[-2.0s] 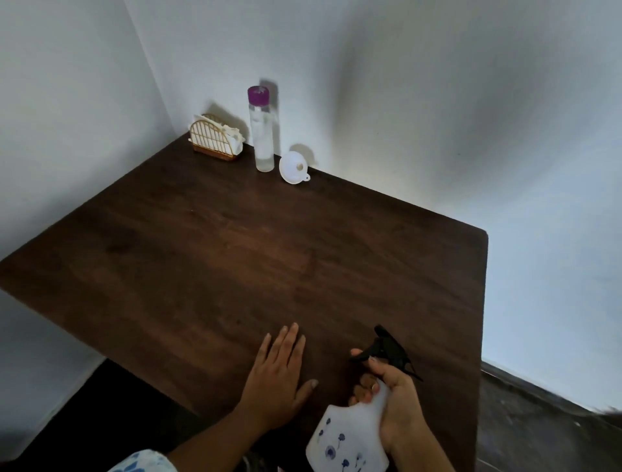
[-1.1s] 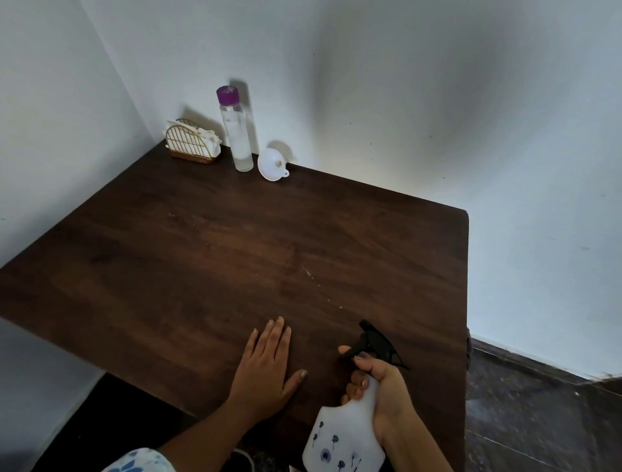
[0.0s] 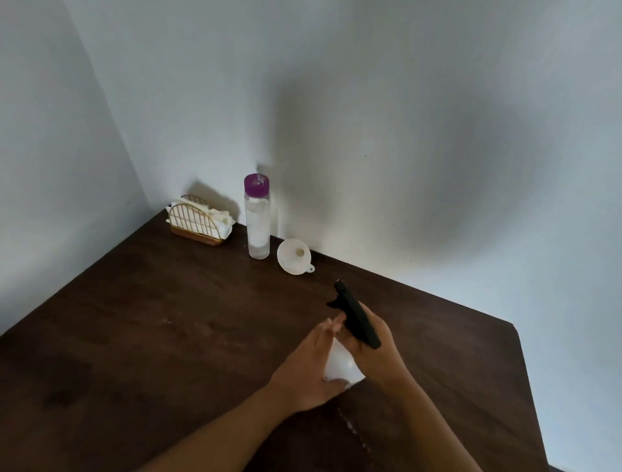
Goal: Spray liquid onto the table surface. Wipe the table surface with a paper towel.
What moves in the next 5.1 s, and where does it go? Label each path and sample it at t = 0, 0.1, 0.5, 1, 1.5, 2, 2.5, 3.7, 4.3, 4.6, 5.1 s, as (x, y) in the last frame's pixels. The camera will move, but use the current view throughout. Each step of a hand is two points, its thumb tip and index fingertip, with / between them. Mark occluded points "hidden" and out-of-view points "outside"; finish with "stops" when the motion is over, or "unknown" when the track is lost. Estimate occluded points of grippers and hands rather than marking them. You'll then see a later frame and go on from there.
white spray bottle with black trigger: (347, 352) (346, 338) (361, 284) (363, 269) (361, 261) stops
folded white paper towel: hidden hidden hidden hidden hidden hidden hidden (175, 186) (203, 324) (201, 356) (91, 413)
left hand: (354, 380)/(345, 315) (354, 358)/(344, 300) (366, 298)/(353, 260) (362, 281)/(350, 249) (329, 294)/(326, 254) (197, 333)/(198, 271) (131, 302)/(133, 249) (132, 267)/(134, 232) (81, 333)/(76, 298) (70, 394)/(60, 355) outside
right hand: (333, 327)/(333, 318) (330, 313)/(333, 306) (357, 271)/(363, 261) (367, 262)/(368, 241) (325, 272)/(354, 259) (184, 316)/(196, 288) (134, 264)/(146, 248) (176, 188)/(182, 171) (211, 319)/(201, 323) (203, 361)/(215, 334) (80, 450)/(92, 413)

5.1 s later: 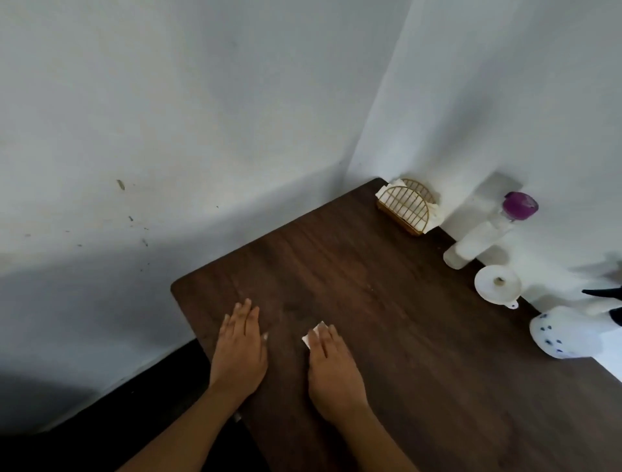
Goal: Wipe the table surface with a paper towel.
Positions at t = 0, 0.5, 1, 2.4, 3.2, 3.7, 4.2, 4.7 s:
folded white paper towel: (316, 337) (286, 296) (309, 316) (343, 238) (425, 284) (421, 289) (364, 306) (345, 372)
left hand: (266, 329)/(253, 310) (264, 316)/(252, 294) (283, 311)/(271, 297) (293, 289)/(288, 278) (294, 288)/(287, 277) (292, 290)/(287, 275) (301, 306)/(297, 285) (318, 351)/(310, 324)
right hand: (310, 363)/(312, 336) (267, 330)/(278, 286) (278, 359)/(298, 320) (313, 261)/(334, 234) (391, 287)/(421, 277) (388, 296)/(415, 282) (333, 327)/(358, 297) (309, 415)/(334, 365)

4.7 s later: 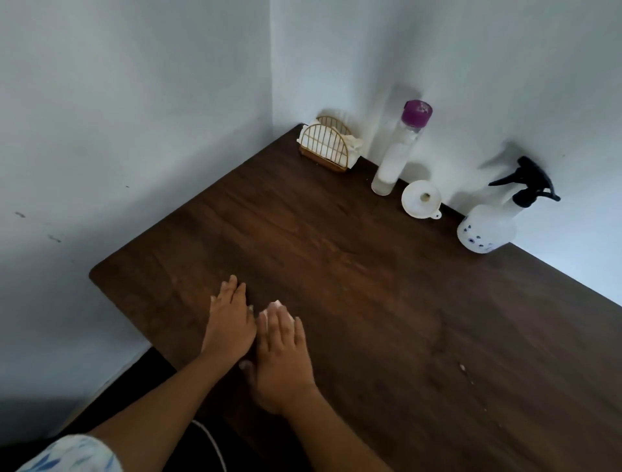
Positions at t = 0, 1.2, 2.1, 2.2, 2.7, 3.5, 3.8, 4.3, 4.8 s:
folded white paper towel: (276, 310) (319, 372) (436, 365) (423, 389) (444, 327) (411, 286) (485, 296) (520, 325) (489, 343)
left hand: (250, 299)/(240, 277) (295, 356)/(289, 328) (355, 399)/(344, 370) (360, 394)/(351, 365) (373, 348)/(366, 321) (382, 346)/(366, 321) (383, 344)/(367, 315) (381, 347)/(374, 315) (398, 411)/(381, 370)
right hand: (244, 356)/(265, 308) (281, 427)/(300, 366) (407, 403)/(420, 352) (397, 447)/(406, 387) (412, 349)/(430, 311) (385, 310)/(396, 275) (450, 309)/(478, 286) (484, 335)/(508, 311) (454, 366)/(476, 331)

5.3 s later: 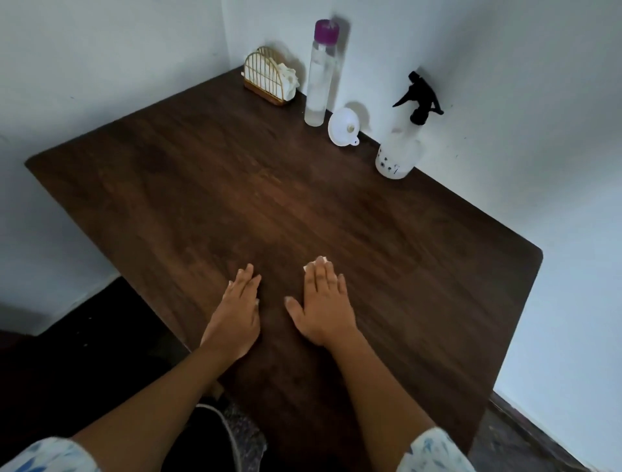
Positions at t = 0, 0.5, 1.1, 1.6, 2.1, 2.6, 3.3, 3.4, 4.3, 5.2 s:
folded white paper towel: (317, 266) (339, 280) (413, 271) (411, 248) (381, 234) (346, 201) (252, 168) (250, 156) (254, 141) (268, 259)
left hand: (256, 295)/(256, 268) (306, 294)/(308, 270) (353, 293)/(354, 270) (355, 284)/(354, 262) (345, 272)/(345, 253) (308, 247)/(310, 231) (225, 211)/(236, 196) (217, 209)/(229, 196) (163, 180)/(178, 169) (239, 201)/(257, 192)
right hand: (289, 297)/(311, 261) (313, 313)/(336, 275) (383, 290)/(410, 263) (383, 265)/(408, 242) (356, 246)/(379, 225) (313, 210)/(343, 192) (233, 183)/(245, 163) (230, 172)/(244, 151) (217, 148)/(249, 136) (217, 279)/(254, 270)

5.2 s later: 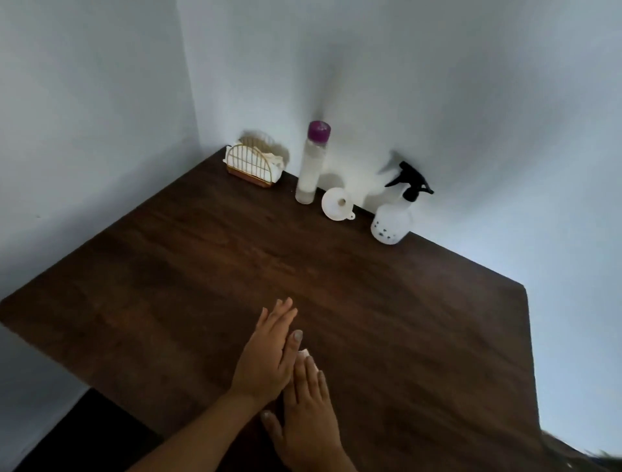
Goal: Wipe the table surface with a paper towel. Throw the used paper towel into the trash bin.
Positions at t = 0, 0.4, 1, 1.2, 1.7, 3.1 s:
folded white paper towel: (304, 357) (441, 400) (460, 425) (503, 423) outside (619, 442)
left hand: (301, 329)/(298, 303) (406, 376)/(385, 337) (474, 411)/(470, 364) (518, 414)/(516, 401) outside (589, 401)/(576, 366)
right hand: (267, 403)/(294, 374) (437, 429)/(441, 396) (473, 419)/(470, 403) (521, 427)/(528, 419) outside outside

